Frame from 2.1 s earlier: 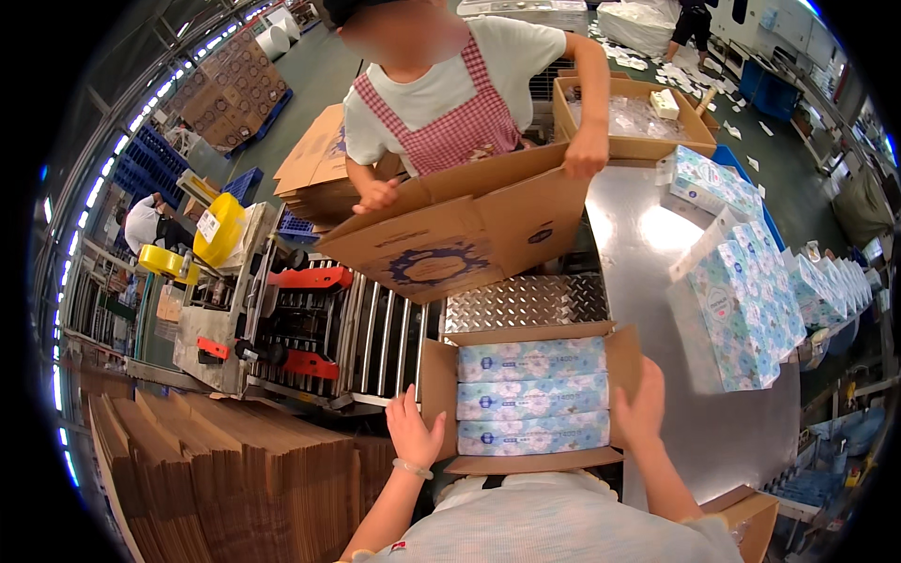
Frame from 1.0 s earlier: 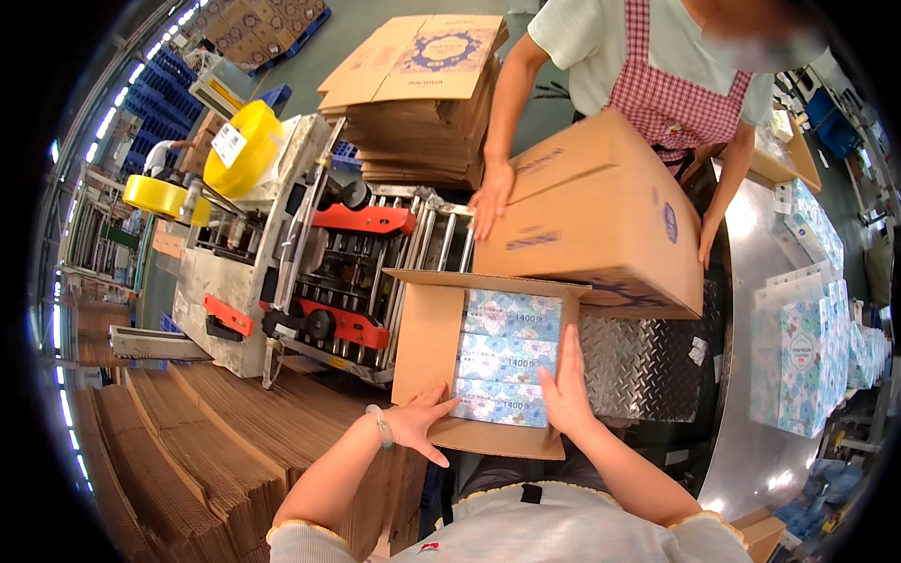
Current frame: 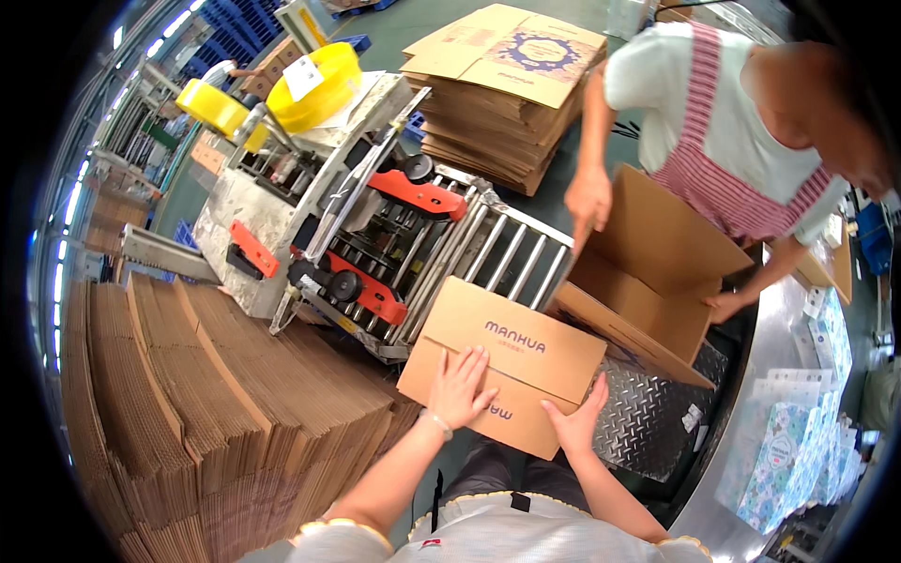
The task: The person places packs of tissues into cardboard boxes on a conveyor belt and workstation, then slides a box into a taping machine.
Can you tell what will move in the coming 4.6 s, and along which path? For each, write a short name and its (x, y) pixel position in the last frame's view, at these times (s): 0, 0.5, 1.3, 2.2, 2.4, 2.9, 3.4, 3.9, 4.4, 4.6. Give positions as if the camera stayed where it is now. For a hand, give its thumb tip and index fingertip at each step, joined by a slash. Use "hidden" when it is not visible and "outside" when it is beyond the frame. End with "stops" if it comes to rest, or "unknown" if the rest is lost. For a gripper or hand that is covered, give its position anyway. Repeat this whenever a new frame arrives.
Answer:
brown MANHUA cardboard box: (503, 366) (435, 273) (214, 384) hidden hidden hidden hidden hidden hidden hidden
brown MANHUA cardboard box: hidden hidden hidden hidden outside (622, 494) (658, 482) (642, 459) (628, 461) (566, 411)
left hand: (498, 385)/(487, 347) (466, 294)/(455, 257) (183, 476)/(174, 477) unknown
right hand: (551, 399)/(605, 374) (536, 311)/(564, 306) (475, 327)/(473, 330) (550, 509)/(572, 461) (602, 550)/(643, 530) (632, 529)/(640, 513) (673, 557)/(672, 558) (664, 461)/(669, 441) (701, 442)/(698, 420) (658, 422)/(663, 417)

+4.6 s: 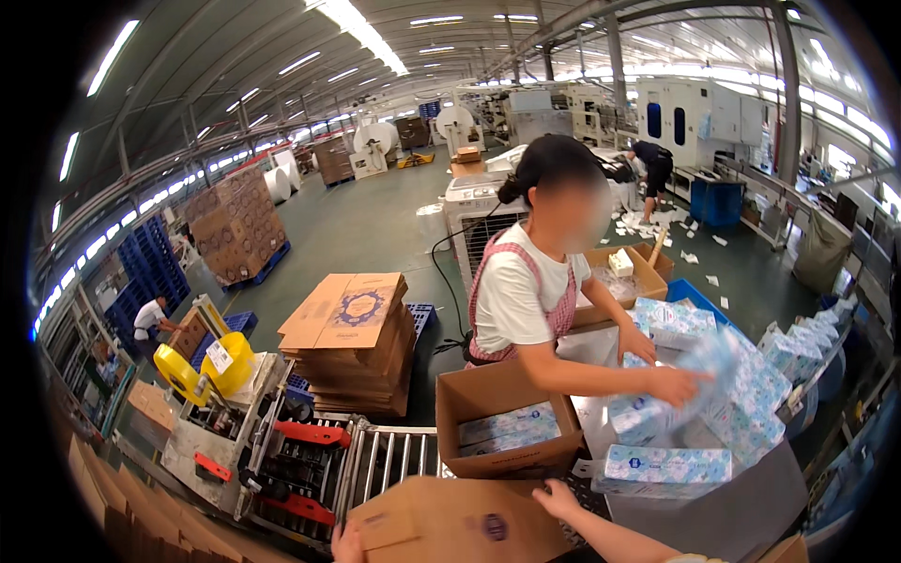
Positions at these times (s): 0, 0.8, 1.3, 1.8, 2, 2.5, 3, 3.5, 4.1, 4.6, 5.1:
brown MANHUA cardboard box: (458, 524) (527, 515) (535, 525) stops
blue floral tissue pack: (667, 472) (667, 472) (667, 472) (666, 456) (637, 450) (549, 557) (577, 540) hidden hidden hidden hidden
blue floral tissue pack: hidden (733, 416) (722, 411) (724, 474) (719, 493) (530, 517) (539, 541) (539, 541) (539, 541) hidden hidden
blue floral tissue pack: hidden (747, 380) (747, 380) (747, 380) (747, 380) (747, 380) (747, 380) (718, 406) (678, 438) (558, 557) (552, 539)
blue floral tissue pack: hidden (750, 370) (750, 370) (750, 370) (750, 370) (750, 370) (750, 370) (717, 381) (712, 484) (533, 519) (531, 506)
left hand: (380, 534)/(370, 514) (449, 518)/(439, 509) (640, 466)/(658, 444) (640, 457)/(663, 440) (588, 487)/(592, 445) (504, 556)/(513, 535) (564, 498)/(569, 485) (686, 440)/(705, 407) (565, 522)/(568, 476) outside/(539, 544) (510, 532)/(513, 510)
right hand: (535, 491)/(543, 487) (592, 510)/(591, 486) (752, 441)/(762, 410) (720, 513)/(748, 469) (705, 505)/(738, 482) (543, 527)/(515, 501) (590, 484)/(587, 484) (724, 419)/(738, 391) (704, 508)/(741, 468) (571, 531)/(552, 511) (528, 519)/(519, 507)

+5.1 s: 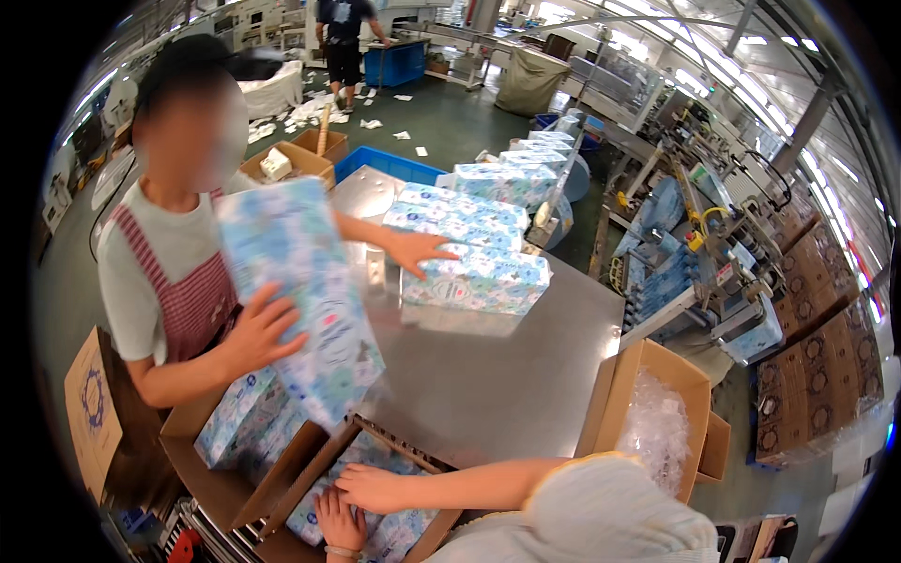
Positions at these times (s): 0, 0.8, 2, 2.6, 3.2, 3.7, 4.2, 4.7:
blue floral tissue pack: (398, 532) (444, 491) (444, 491) hidden hidden hidden hidden hidden
blue floral tissue pack: (352, 486) (363, 467) (363, 467) (363, 467) hidden hidden hidden hidden
blue floral tissue pack: (472, 286) (472, 286) (472, 286) (472, 286) (472, 286) (431, 288) (419, 345) (391, 486)
blue floral tissue pack: (458, 236) (458, 236) (458, 236) (458, 236) (458, 236) (458, 236) (455, 269) (548, 383)
small clear plastic packet: hidden (641, 448) (595, 433) (537, 427) hidden hidden hidden hidden
left hand: (367, 515)/(346, 494) (360, 477)/(342, 464) (590, 421)/(593, 411) (526, 417)/(532, 406) (421, 388)/(419, 372) (446, 325)/(457, 287) (381, 425)/(332, 363) (396, 507)/(361, 474)
right hand: (364, 500)/(345, 495) (628, 447)/(632, 448) (599, 427)/(601, 429) (658, 472)/(660, 459) (672, 463)/(673, 468) (539, 287)/(539, 271) (483, 324)/(488, 278) (515, 390)/(497, 343)

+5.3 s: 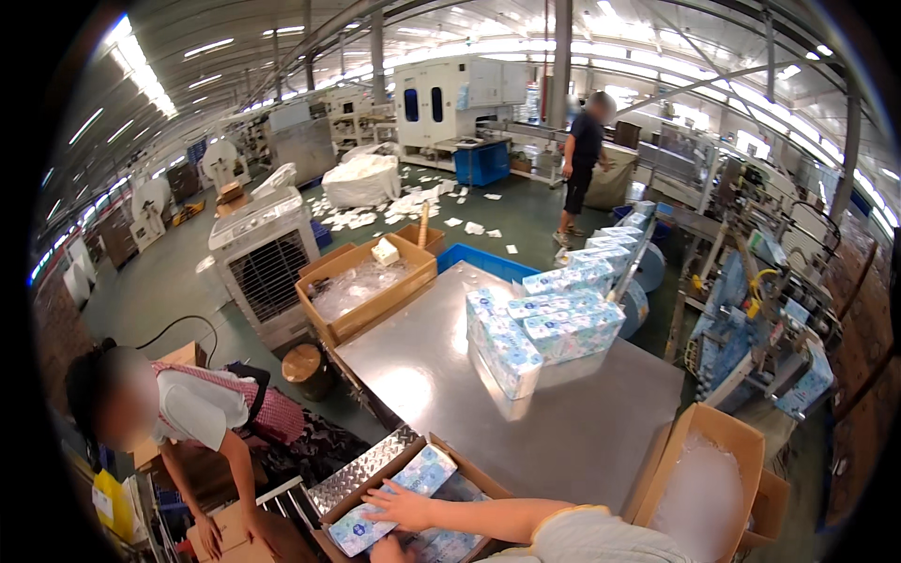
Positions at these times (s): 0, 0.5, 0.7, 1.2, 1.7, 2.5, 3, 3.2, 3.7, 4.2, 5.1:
brown MANHUA cardboard box: (420, 510) (420, 510) (406, 517) (326, 553) (291, 548) (254, 542) (193, 548) (164, 554) hidden hidden hidden
left hand: (423, 544)/(402, 529) (398, 531)/(374, 519) (373, 554)/(348, 548) outside outside outside/(278, 551) (253, 550)/(231, 540) (233, 558)/(214, 553) unknown
right hand: (401, 522)/(368, 513) (423, 494)/(410, 476) (450, 465)/(445, 449) (396, 527)/(395, 515) outside/(308, 544) (336, 539)/(344, 525) (288, 531)/(297, 516) (255, 532)/(261, 518) (231, 549)/(243, 550) outside (388, 555)/(378, 536)

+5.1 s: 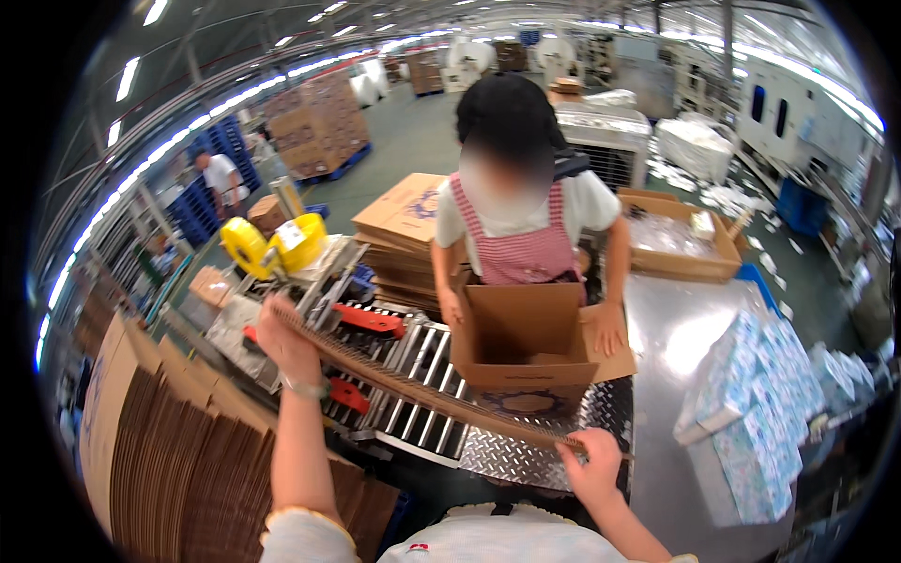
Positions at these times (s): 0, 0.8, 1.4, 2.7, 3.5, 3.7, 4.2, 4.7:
brown MANHUA cardboard box: (429, 394) (527, 408) (575, 443) (582, 426) (629, 439) stops
blue floral tissue pack: (753, 479) (753, 479) (753, 479) (753, 479) (747, 482) (729, 456) (718, 452) (571, 456)
blue floral tissue pack: hidden (770, 440) (770, 440) (770, 440) (770, 440) (770, 440) (751, 459) (717, 466)
left hand: (285, 311)/(299, 315) (437, 359)/(430, 356) (517, 497)/(532, 464) (485, 419)/(495, 433) (626, 425)/(649, 403) (709, 454)/(739, 432) (696, 443)/(728, 433) (534, 471)/(547, 439)
right hand: (550, 455)/(564, 435) (589, 467)/(588, 470) (554, 488)/(543, 463) (512, 430)/(519, 422) (781, 503)/(790, 512) (763, 498)/(773, 501) (722, 518)/(762, 486) (735, 468)/(726, 467)

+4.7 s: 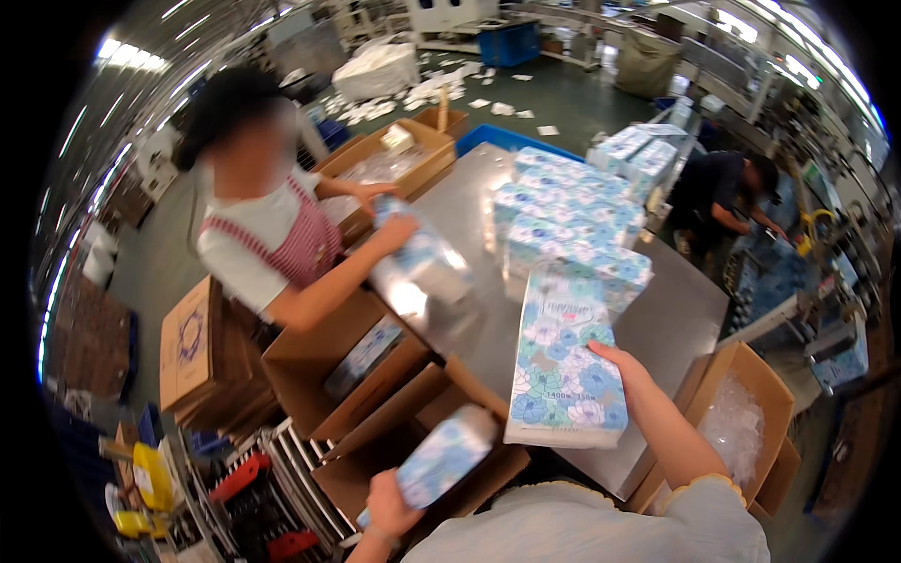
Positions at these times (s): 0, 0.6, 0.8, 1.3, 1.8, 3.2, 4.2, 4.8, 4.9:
blue floral tissue pack: (436, 462) (471, 479) (489, 459) hidden hidden hidden hidden hidden hidden
blue floral tissue pack: (566, 359) (455, 453) (468, 438) hidden hidden hidden hidden hidden hidden
blue floral tissue pack: (580, 256) (580, 256) (580, 256) (574, 275) (538, 313) (463, 476) hidden hidden hidden
blue floral tissue pack: (566, 215) (566, 215) (566, 215) (568, 241) (585, 279) (424, 438) hidden hidden hidden
left hand: (425, 500)/(402, 472) (466, 502)/(458, 491) (448, 439)/(446, 432) (551, 302)/(565, 259) (501, 326)/(516, 304) (475, 484)/(461, 462) (665, 361)/(666, 338) (658, 361)/(657, 333) (657, 363)/(656, 335)
right hand: (587, 348)/(581, 338) (468, 450)/(453, 446) (468, 422)/(478, 421) (570, 265)/(576, 243) (603, 306)/(603, 275) (433, 433)/(403, 437) (709, 418)/(730, 415) (705, 436)/(718, 431) (704, 440)/(717, 436)

